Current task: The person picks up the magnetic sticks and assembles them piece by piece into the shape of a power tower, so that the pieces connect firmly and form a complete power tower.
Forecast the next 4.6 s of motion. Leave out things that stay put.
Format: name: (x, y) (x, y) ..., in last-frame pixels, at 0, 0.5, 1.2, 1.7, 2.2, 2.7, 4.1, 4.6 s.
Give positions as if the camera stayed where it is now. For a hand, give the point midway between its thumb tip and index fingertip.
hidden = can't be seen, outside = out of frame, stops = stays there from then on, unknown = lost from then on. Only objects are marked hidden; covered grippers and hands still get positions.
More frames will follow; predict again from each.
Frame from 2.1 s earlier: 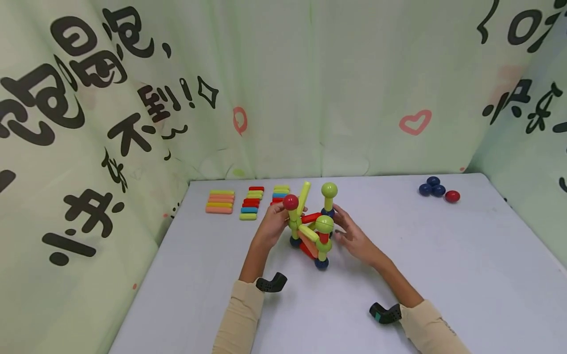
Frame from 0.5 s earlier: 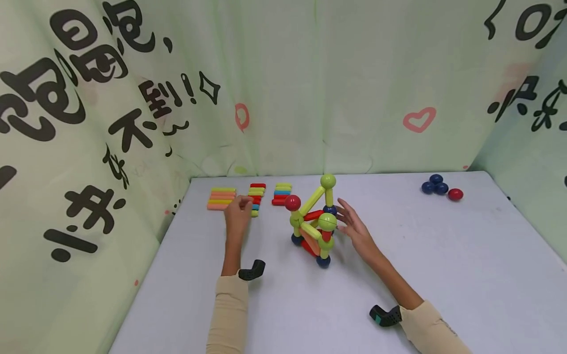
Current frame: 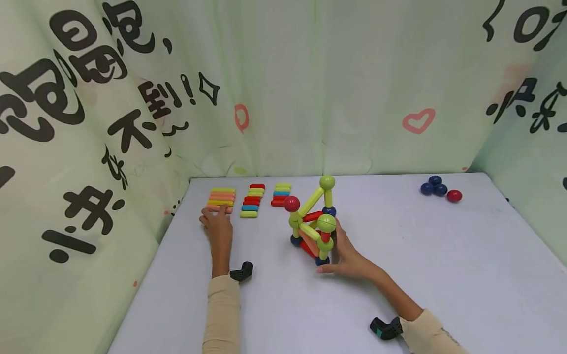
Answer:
magnetic stick-and-ball tower: (313, 225) (318, 225) (325, 231) stops
long lime green stick: (311, 203) (313, 202) (311, 222) stops
long salmon orange stick: (219, 209) (219, 220) (266, 196) (289, 185) (301, 187) (307, 190) (326, 203) (326, 204)
left hand: (237, 210) (228, 217) (275, 189) (300, 188) (310, 195) (316, 199) (281, 207) (236, 206)
right hand: (331, 239) (327, 244) (344, 238) (345, 233) (348, 230) (348, 206) (355, 210) (340, 238)

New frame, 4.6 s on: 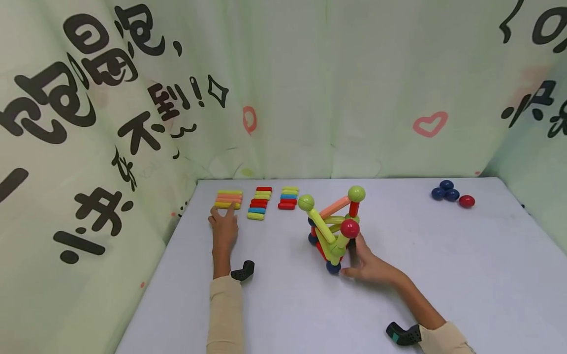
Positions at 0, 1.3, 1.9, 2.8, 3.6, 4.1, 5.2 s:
long lime green stick: (322, 225) (346, 231) hidden hidden hidden hidden (349, 229)
long salmon orange stick: (334, 207) (319, 216) stops
long yellow stick: (226, 206) (289, 196) (322, 184) (336, 194) (339, 200) (339, 200) (343, 205)
short red stick: (286, 206) (286, 206) (286, 206) (286, 206) (286, 206) (286, 206) (309, 199)
left hand: (243, 209) (296, 194) (326, 190) (331, 201) (333, 204) (304, 207) (318, 197)
right hand: (348, 243) (352, 244) (358, 234) (361, 204) (362, 204) (358, 222) (352, 243)

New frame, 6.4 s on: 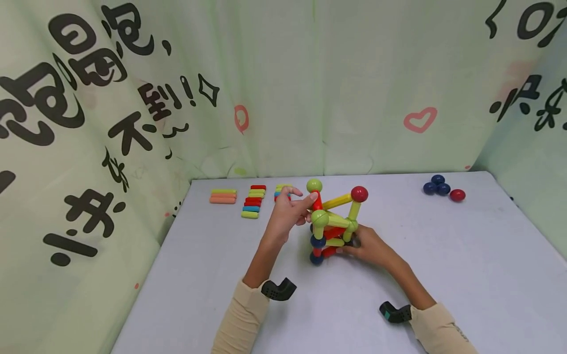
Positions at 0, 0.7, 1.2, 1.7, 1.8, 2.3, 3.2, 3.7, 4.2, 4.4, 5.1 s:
long salmon orange stick: hidden (323, 213) (326, 214) (327, 215) (327, 215) (327, 214) (326, 213) (326, 213) (333, 219) (339, 225) (346, 220)
long yellow stick: (337, 202) (340, 194) (340, 192) (340, 191) (340, 191) (341, 191) (341, 190) (341, 190) (339, 193) (329, 199) hidden
short red stick: (316, 202) (325, 200) (326, 199) (327, 199) (327, 199) (329, 201) (329, 198) (329, 198) (335, 206) (340, 212) (347, 206)
short lime green stick: (250, 214) (253, 216) (275, 197) (311, 167) (311, 167) (337, 178) (337, 182) (337, 182) (326, 187) (320, 196) (320, 198)
short red stick: (282, 200) (282, 200) (282, 200) (282, 200) (282, 200) (282, 200) (282, 200) (285, 204) (302, 176) (313, 163) (325, 171)
left hand: (314, 194) (264, 214) (283, 199) (318, 168) (321, 168) (341, 175) (297, 186) (292, 204) (310, 178) (322, 166) (332, 171)
right hand: (345, 240) (356, 230) (348, 231) (350, 228) (356, 221) (365, 180) (365, 208) (341, 231) (342, 238) (345, 242) (367, 203)

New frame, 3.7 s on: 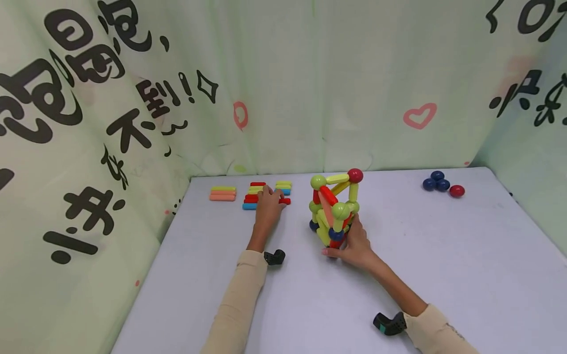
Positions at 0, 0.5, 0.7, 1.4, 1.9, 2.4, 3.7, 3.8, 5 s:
long salmon orange stick: (326, 209) (333, 216) (339, 222) (346, 217) (347, 217) (347, 216) (346, 217) (346, 218) (337, 207)
long yellow stick: (341, 187) (339, 190) (329, 196) hidden hidden hidden hidden hidden hidden
short red stick: (329, 195) (335, 203) (339, 209) (347, 203) (348, 203) (348, 202) (348, 204) (348, 205) (340, 194)
short lime green stick: (337, 179) (326, 184) (320, 193) (320, 195) (327, 198) (328, 197) (327, 194) (328, 194) (328, 181)
short red stick: (284, 201) (302, 173) (313, 160) (325, 167) (345, 182) (349, 183) (345, 188) (346, 188) (347, 181)
short light blue stick: (250, 206) (250, 206) (250, 206) (250, 206) (250, 206) (250, 206) (253, 207) (253, 207) (317, 180)
left hand: (292, 201) (310, 175) (321, 163) (332, 168) (353, 180) (355, 181) (263, 206) (263, 207) (321, 175)
right hand: (341, 228) (341, 235) (345, 239) (367, 200) (369, 193) (369, 193) (349, 234) (348, 234) (347, 229)

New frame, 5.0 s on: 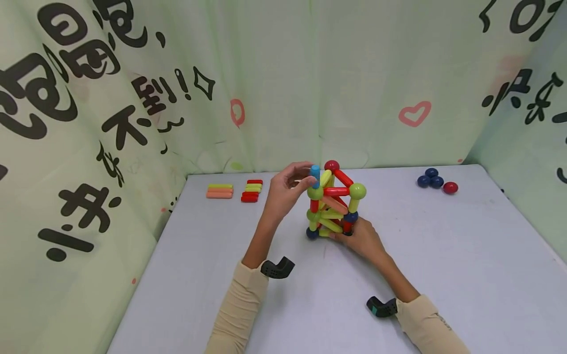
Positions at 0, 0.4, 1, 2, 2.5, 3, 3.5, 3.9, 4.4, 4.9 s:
long salmon orange stick: (334, 205) (334, 204) (334, 205) (335, 206) (335, 206) (331, 199) (319, 198) (320, 200) hidden hidden
short red stick: (337, 192) (335, 191) (335, 192) (336, 193) (335, 193) (332, 184) (320, 183) (321, 184) hidden hidden
short lime green stick: (325, 178) (325, 178) (325, 178) (324, 180) (323, 180) (332, 169) stops
short light blue stick: (315, 176) (315, 176) (315, 176) (315, 179) (315, 179) (317, 161) (311, 157) stops
short red stick: (249, 200) (251, 200) (253, 200) (325, 147) (329, 152) (353, 148) (352, 155) stops
short light blue stick: (277, 189) (277, 189) (277, 189) hidden hidden (284, 191) (282, 190) (310, 176) (336, 180) (333, 181)
left hand: (318, 172) (268, 193) (262, 200) (330, 149) (320, 158) (291, 192) (292, 192) (317, 174) (342, 180) (336, 180)
right hand: (343, 226) (342, 225) (342, 225) (343, 227) (341, 225) (343, 220) (336, 221) (338, 222) (342, 220) (413, 185)

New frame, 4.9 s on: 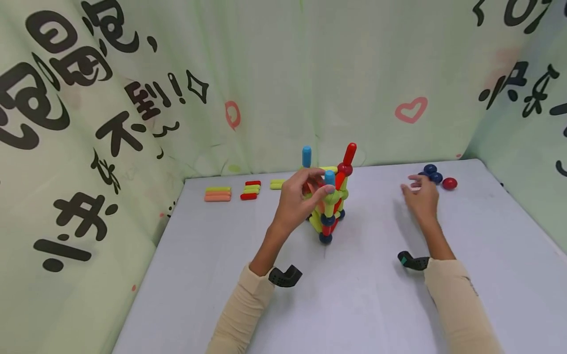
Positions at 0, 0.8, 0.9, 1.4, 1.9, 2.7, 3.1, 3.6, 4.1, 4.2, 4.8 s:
long salmon orange stick: hidden (317, 200) (318, 200) (317, 200) (318, 200) (342, 212) (345, 213) (346, 214) (346, 213) (346, 213) hidden
short red stick: hidden (317, 183) (317, 182) (317, 183) (317, 182) (336, 194) (340, 196) stops
short lime green stick: (329, 169) (325, 170) (326, 170) (325, 170) (325, 169) (332, 179) (331, 181) (331, 181) (331, 182) (330, 182) (327, 184)
short light blue stick: (307, 156) (307, 158) (307, 157) (306, 158) (307, 157) (316, 174) (318, 178) (317, 179) (318, 180) (319, 181) (325, 190)
short red stick: (349, 153) (350, 154) (349, 154) (349, 154) (348, 154) (345, 155) (344, 155) (342, 155) (338, 156) (338, 156) (322, 159)
short light blue stick: (330, 181) (330, 182) (330, 182) (330, 183) (330, 182) (361, 186) (364, 185) (364, 185) (365, 184) (366, 184) (364, 175)
red magnetic ball: (449, 184) (443, 173) (427, 164) (361, 138) (353, 137) (348, 136) (347, 137) (345, 138) (340, 138) (339, 138) (322, 142)
dark blue magnetic ball: (423, 176) (423, 176) (423, 176) (423, 176) (423, 176) (419, 177) (408, 179) (387, 149) (369, 167) (370, 167) (367, 158)
left hand: (333, 180) (313, 169) (313, 169) (314, 169) (317, 172) (334, 188) (337, 191) (339, 192) (341, 191) (341, 191) (343, 200)
right hand: (411, 182) (443, 169) (429, 160) (371, 136) (360, 136) (421, 173) (407, 176) (391, 149) (373, 166) (374, 164) (432, 164)

